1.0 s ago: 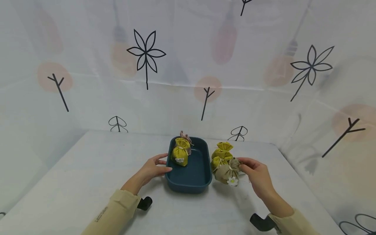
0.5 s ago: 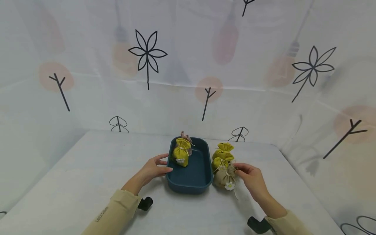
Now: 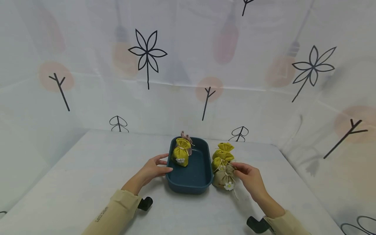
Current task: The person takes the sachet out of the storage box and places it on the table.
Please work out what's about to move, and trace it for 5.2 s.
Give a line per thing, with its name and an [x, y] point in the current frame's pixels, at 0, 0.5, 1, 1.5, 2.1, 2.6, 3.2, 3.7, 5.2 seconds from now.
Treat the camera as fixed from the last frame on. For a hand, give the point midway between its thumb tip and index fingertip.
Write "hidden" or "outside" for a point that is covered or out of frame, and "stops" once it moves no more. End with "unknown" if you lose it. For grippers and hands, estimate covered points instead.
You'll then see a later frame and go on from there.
right hand: [239, 168] [241, 163] [237, 160] [229, 156] [219, 151] [210, 146] [199, 142] [195, 139] [192, 142]

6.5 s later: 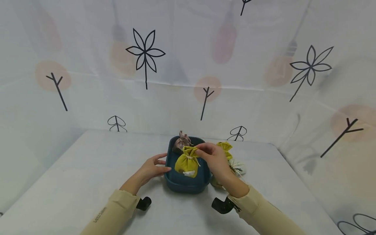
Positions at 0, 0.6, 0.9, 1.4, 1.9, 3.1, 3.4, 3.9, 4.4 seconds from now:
yellow drawstring sachet: [187, 163] [205, 167] [219, 166] [233, 167] [243, 167] [254, 160] [256, 159] [253, 161] [253, 162]
right hand: [201, 150] [222, 154] [236, 154] [252, 156] [263, 154] [272, 149] [274, 147] [268, 151] [267, 151]

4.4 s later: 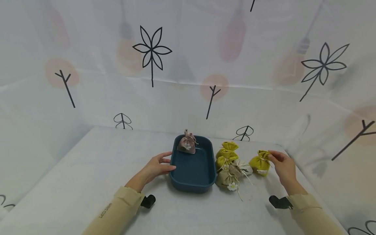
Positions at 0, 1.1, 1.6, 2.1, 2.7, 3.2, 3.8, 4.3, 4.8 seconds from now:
right hand: [275, 153] [272, 147] [260, 145] [250, 143] [236, 139] [227, 136] [212, 132] [202, 132] [196, 136]

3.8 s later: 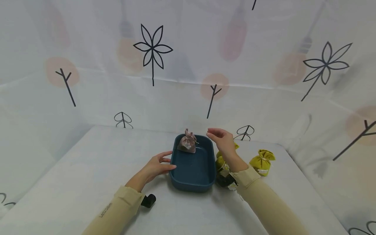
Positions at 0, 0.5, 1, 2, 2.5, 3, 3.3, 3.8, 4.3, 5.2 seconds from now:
pink drawstring sachet: [187, 143] [187, 143] [187, 143] [188, 143] [190, 138] [192, 140] [197, 142] [207, 152] [223, 161] [253, 179]
right hand: [213, 132] [203, 131] [197, 136] [198, 134] [200, 129] [205, 129] [210, 131] [223, 141] [240, 151] [272, 168]

